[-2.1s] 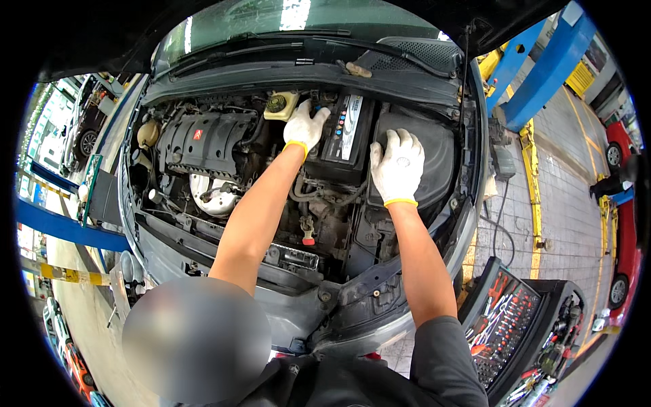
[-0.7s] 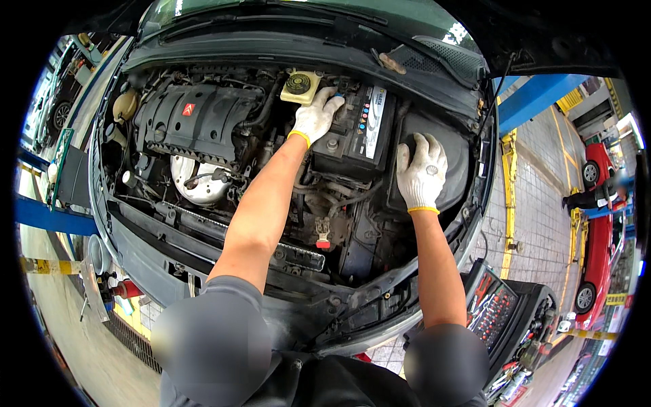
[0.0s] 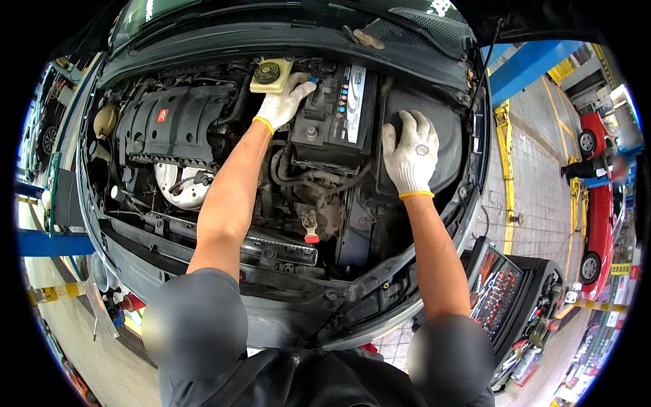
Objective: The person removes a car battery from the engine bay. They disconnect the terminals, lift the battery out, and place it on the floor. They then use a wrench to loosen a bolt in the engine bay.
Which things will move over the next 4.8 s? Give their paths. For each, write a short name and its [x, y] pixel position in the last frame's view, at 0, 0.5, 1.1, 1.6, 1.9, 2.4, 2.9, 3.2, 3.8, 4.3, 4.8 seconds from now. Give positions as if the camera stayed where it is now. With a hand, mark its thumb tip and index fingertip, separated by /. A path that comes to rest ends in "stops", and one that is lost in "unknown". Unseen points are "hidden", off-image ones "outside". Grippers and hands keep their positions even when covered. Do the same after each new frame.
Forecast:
left hand: [315, 83]/[304, 76] [313, 84]/[303, 77] [313, 80]/[298, 69] [300, 69]/[288, 61] [301, 78]/[288, 64] [282, 90]/[288, 80] [313, 79]/[306, 71] [308, 79]/[302, 71] [303, 88]/[304, 75] [307, 85]/[307, 72] [310, 85]/[307, 76]
right hand: [392, 127]/[405, 113] [393, 126]/[406, 114] [390, 125]/[404, 113] [388, 120]/[409, 107] [382, 132]/[401, 120] [374, 127]/[387, 119] [392, 129]/[407, 116] [390, 128]/[405, 113] [299, 75]/[317, 78] [300, 70]/[318, 82] [315, 83]/[318, 77]

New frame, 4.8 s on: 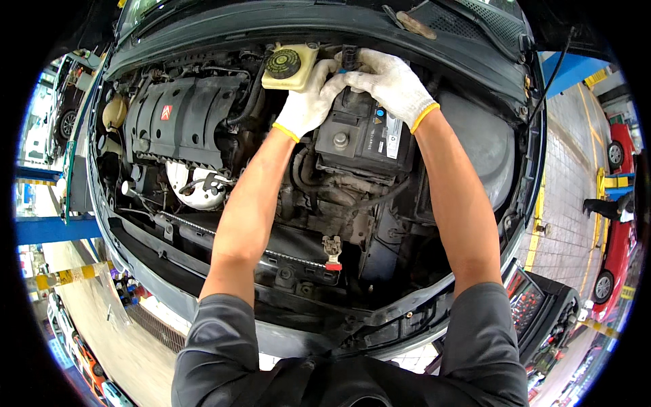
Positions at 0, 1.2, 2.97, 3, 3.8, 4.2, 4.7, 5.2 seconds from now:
black cable connector with blue tip: [348, 60] [356, 57] [351, 61] [351, 61] [351, 59] [354, 60] [361, 60] [367, 58]
left hand: [342, 78]/[338, 66] [346, 74]/[338, 70] [341, 86]/[344, 67] [341, 87]/[344, 68] [335, 83]/[345, 67] [333, 82]/[342, 66] [339, 85]/[340, 83] [317, 82]/[326, 89]
right hand: [349, 76]/[352, 68] [344, 74]/[364, 66] [351, 74]/[357, 67] [351, 75]/[356, 68] [361, 68]/[355, 62] [353, 76]/[362, 64] [344, 78]/[358, 63] [359, 77]/[363, 63]

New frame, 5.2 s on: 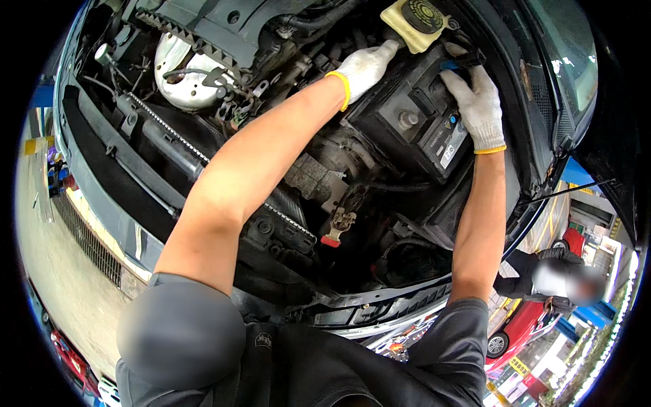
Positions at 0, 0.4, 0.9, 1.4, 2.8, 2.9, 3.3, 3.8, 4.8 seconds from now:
black cable connector with blue tip: [463, 61] [457, 62] [457, 62] hidden hidden hidden hidden hidden [448, 53]
left hand: [397, 42]/[389, 51] [370, 78]/[359, 91] [374, 108]/[390, 135] [390, 121]/[380, 134] [376, 128]/[360, 110] [375, 135]/[362, 106] [401, 149]/[393, 81] [395, 139]/[389, 79] [445, 41]/[447, 31]
right hand: [446, 71]/[452, 60] [457, 99]/[469, 87] [394, 129]/[414, 104] [401, 125]/[408, 97] [411, 129]/[412, 90] [410, 129]/[411, 90] [413, 136]/[417, 96] [391, 132]/[401, 96] [459, 63]/[476, 49]

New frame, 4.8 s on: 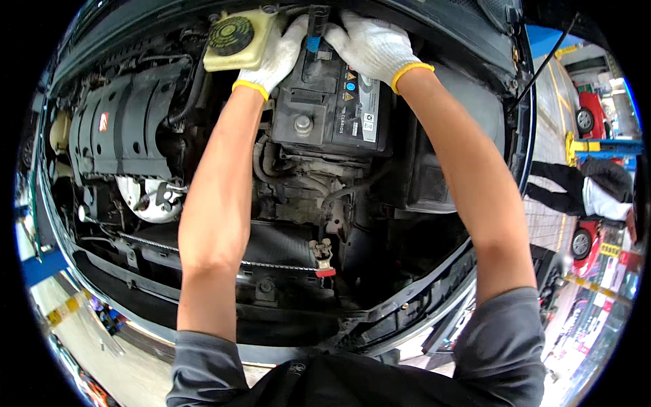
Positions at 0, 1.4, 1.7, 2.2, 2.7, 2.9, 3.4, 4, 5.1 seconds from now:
left hand: [307, 20]/[306, 9] [290, 13]/outside [278, 12]/[271, 2] [287, 8]/outside [302, 13]/outside [266, 21]/[247, 1] [256, 15]/[244, 2] [290, 14]/outside [286, 4]/outside
right hand: [333, 28]/[341, 1] [323, 20]/[325, 13] [326, 21]/[323, 18] [322, 14]/[322, 14] [339, 16]/outside [330, 30]/[328, 25] [312, 26]/[313, 13] [326, 23]/[332, 15] [323, 19]/[328, 7]

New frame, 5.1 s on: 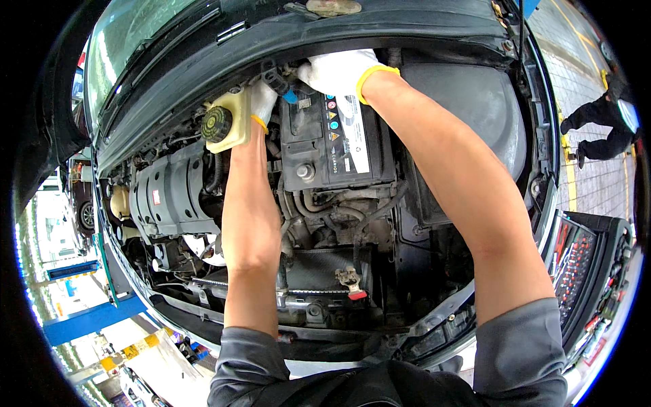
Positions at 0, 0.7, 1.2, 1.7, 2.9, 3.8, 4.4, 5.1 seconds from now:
battery terminal clamp with green tab: hidden hidden hidden hidden hidden outside [417, 4] [417, 4]
left hand: [269, 58]/[259, 46] [264, 69]/[251, 56] [264, 67]/[254, 54] [242, 91]/[233, 73] [226, 82]/[232, 68] [268, 91]/[259, 92] [264, 137]/[265, 131] [294, 94]/[274, 93]
right hand: [300, 64]/[304, 48] [303, 68]/[306, 55] [311, 65]/[312, 56] [295, 68]/[298, 59] [287, 64]/[293, 44] [437, 15]/outside [384, 158]/[385, 113] [372, 145]/[378, 127]

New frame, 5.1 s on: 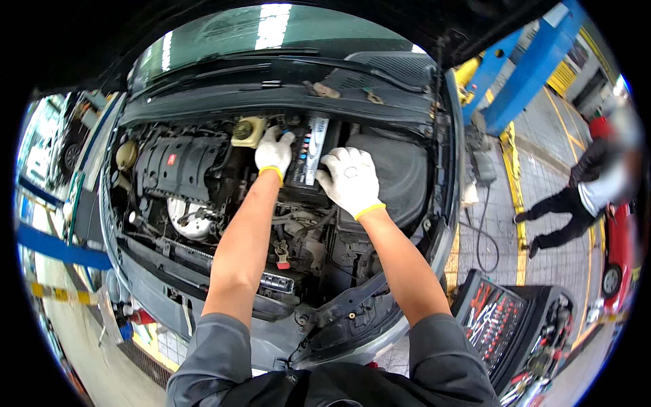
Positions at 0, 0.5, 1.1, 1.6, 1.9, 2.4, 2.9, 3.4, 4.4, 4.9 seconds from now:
left hand: [290, 133]/[278, 128] [290, 131]/[282, 124] [289, 130]/[277, 124] [293, 133]/[283, 129] [296, 131]/[286, 126] [295, 130]/[288, 124] [303, 127]/[296, 125] [301, 130]/[294, 122] [294, 135]/[296, 124] [268, 152]/[274, 155]
right hand: [321, 173]/[327, 163] [322, 172]/[328, 163] [315, 181]/[321, 156] [317, 177]/[324, 159] [320, 176]/[325, 159] [319, 175]/[324, 159] [329, 171]/[332, 160] [328, 172]/[330, 160] [284, 144]/[300, 125] [283, 128]/[292, 131]

